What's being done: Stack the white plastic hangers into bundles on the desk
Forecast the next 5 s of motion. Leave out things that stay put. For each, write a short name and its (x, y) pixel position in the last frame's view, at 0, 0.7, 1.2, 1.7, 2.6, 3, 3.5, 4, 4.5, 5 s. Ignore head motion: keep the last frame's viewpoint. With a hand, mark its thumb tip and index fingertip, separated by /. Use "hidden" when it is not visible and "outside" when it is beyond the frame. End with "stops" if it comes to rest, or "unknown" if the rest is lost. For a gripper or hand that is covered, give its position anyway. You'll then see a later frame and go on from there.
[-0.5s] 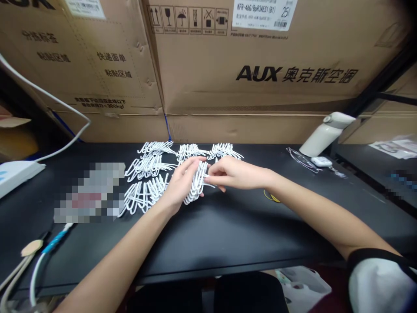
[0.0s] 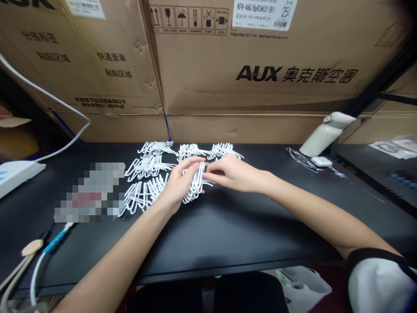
bundle of white plastic hangers: (194, 181) (194, 183) (193, 181) (194, 180) (196, 185) (197, 189) (201, 195) stops
left hand: (202, 164)/(206, 160) (208, 165)/(207, 162) (198, 161)/(203, 157) (196, 167)/(204, 156) (205, 173)/(210, 164) (204, 174)/(212, 164) (211, 179)/(215, 166) (209, 181)/(214, 167) (208, 175)/(213, 164) (208, 173)/(212, 161)
right hand: (205, 178)/(218, 185) (205, 177)/(207, 183) (205, 177)/(207, 181) (207, 175)/(206, 179) (207, 178)/(203, 175) (206, 185)/(206, 186) (213, 193)/(212, 192) (217, 197)/(206, 199) (216, 191)/(208, 194) (216, 190)/(210, 190)

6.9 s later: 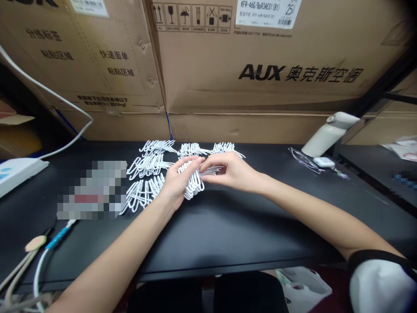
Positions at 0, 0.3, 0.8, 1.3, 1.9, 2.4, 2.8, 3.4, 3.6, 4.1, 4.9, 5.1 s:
bundle of white plastic hangers: (192, 178) (194, 178) (197, 166) (197, 173) (173, 158) (171, 159) (171, 158) (177, 161) (178, 161) (184, 162) (194, 172) (195, 173)
single white plastic hanger: hidden hidden hidden hidden hidden hidden (193, 171) (193, 171) (196, 172) (212, 167) (225, 161) (223, 163)
left hand: (203, 159)/(199, 159) (202, 158)/(199, 161) (189, 147)/(212, 155) (208, 160)/(214, 165) (168, 141)/(175, 147) (164, 142)/(171, 147) (166, 143)/(172, 147) (175, 145)/(179, 147) (177, 144)/(182, 147) (192, 151)/(194, 149) (208, 164)/(209, 161) (210, 165)/(211, 164)
right hand: (203, 180)/(202, 177) (203, 178)/(205, 174) (209, 164)/(210, 161) (209, 169)/(210, 168) (207, 158)/(201, 142) (189, 205)/(187, 181) (199, 198)/(199, 185) (206, 175)/(206, 181) (207, 173)/(206, 177) (222, 166)/(218, 169) (237, 159)/(235, 153) (234, 160)/(231, 155)

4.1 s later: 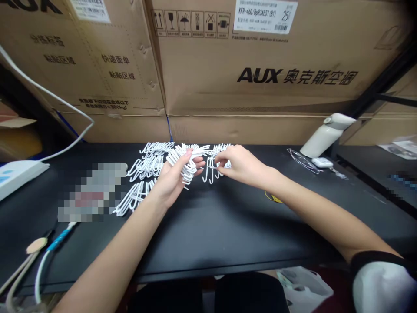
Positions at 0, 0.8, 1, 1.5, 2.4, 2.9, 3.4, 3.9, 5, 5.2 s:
bundle of white plastic hangers: (184, 163) (194, 173) (195, 174) (197, 177) (196, 177) (195, 178) (197, 178) stops
single white plastic hanger: (212, 168) (225, 162) (223, 164) (216, 161) (209, 168) (208, 168) (208, 171) hidden hidden hidden
left hand: (192, 152)/(194, 150) (209, 165)/(209, 162) (210, 166)/(211, 165) (213, 171)/(214, 167) (207, 163)/(209, 167) (208, 164)/(210, 167) (209, 166)/(211, 168) (208, 165)/(213, 166) (212, 167)/(211, 171) (208, 163)/(212, 169)
right hand: (222, 167)/(218, 170) (236, 160)/(234, 154) (233, 161)/(231, 156) (227, 161)/(226, 158) (218, 168)/(217, 168) (216, 168)/(217, 172) (211, 174)/(214, 174) (212, 173)/(212, 179) (209, 186)/(212, 182) (209, 183)/(212, 184)

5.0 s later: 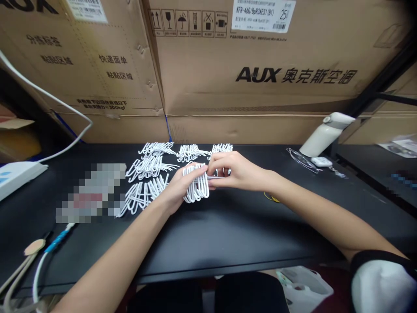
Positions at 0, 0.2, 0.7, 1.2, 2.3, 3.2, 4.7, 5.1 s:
bundle of white plastic hangers: (196, 183) (195, 182) (197, 182) (195, 181) (194, 178) (198, 182) (210, 194) (209, 193)
left hand: (210, 168)/(210, 171) (207, 163)/(211, 169) (208, 164)/(213, 169) (205, 159)/(211, 168) (206, 162)/(205, 163) (207, 164)/(209, 160) (214, 173)/(218, 168) (221, 187)/(218, 171)
right hand: (208, 186)/(210, 183) (208, 184)/(211, 184) (211, 183)/(213, 182) (208, 180)/(211, 180) (207, 173)/(207, 177) (204, 172)/(201, 169) (209, 183)/(203, 177) (210, 178)/(207, 171)

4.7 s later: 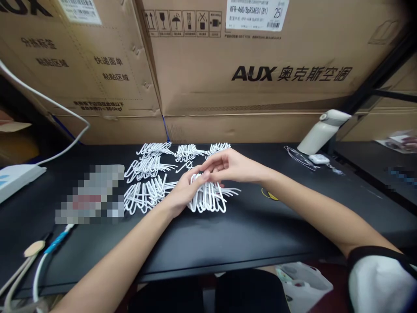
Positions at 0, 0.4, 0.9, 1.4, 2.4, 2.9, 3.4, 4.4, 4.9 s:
bundle of white plastic hangers: (207, 193) (205, 192) (202, 191) (200, 188) (197, 181) (195, 180) (195, 180) (199, 186) (200, 188)
left hand: (210, 172)/(215, 167) (217, 186)/(215, 171) (217, 185)/(216, 167) (213, 181)/(214, 168) (208, 166)/(209, 163) (205, 164)/(204, 163) (208, 168)/(207, 163) (211, 168)/(213, 168) (212, 171)/(215, 172)
right hand: (206, 182)/(200, 176) (206, 177)/(203, 170) (207, 177)/(208, 172) (203, 175)/(211, 172) (211, 161)/(209, 159) (215, 160)/(210, 158) (208, 162)/(205, 161) (202, 166)/(203, 168) (203, 152)/(204, 169)

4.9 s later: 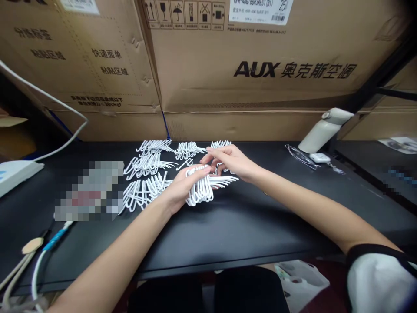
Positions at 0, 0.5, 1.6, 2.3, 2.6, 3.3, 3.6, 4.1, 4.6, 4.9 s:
bundle of white plastic hangers: (201, 185) (206, 203) (204, 204) (199, 181) (194, 178) (196, 179) (197, 180) stops
single white plastic hanger: (185, 163) (185, 163) (179, 164) (217, 147) (221, 151) (216, 163) (213, 168) stops
left hand: (214, 169)/(216, 169) (225, 193)/(225, 195) (224, 195)/(225, 197) (210, 167)/(209, 168) (200, 162)/(200, 163) (202, 160)/(202, 163) (204, 162)/(204, 165) (209, 164)/(206, 171) (209, 162)/(208, 166) (210, 164)/(209, 164)
right hand: (205, 149)/(205, 166) (199, 177)/(195, 172) (183, 159)/(177, 161) (231, 147)/(237, 144) (233, 147)/(238, 145) (227, 155)/(230, 155) (225, 160)/(228, 160) (224, 161)/(227, 161) (224, 163)/(229, 162) (222, 168)/(229, 165)

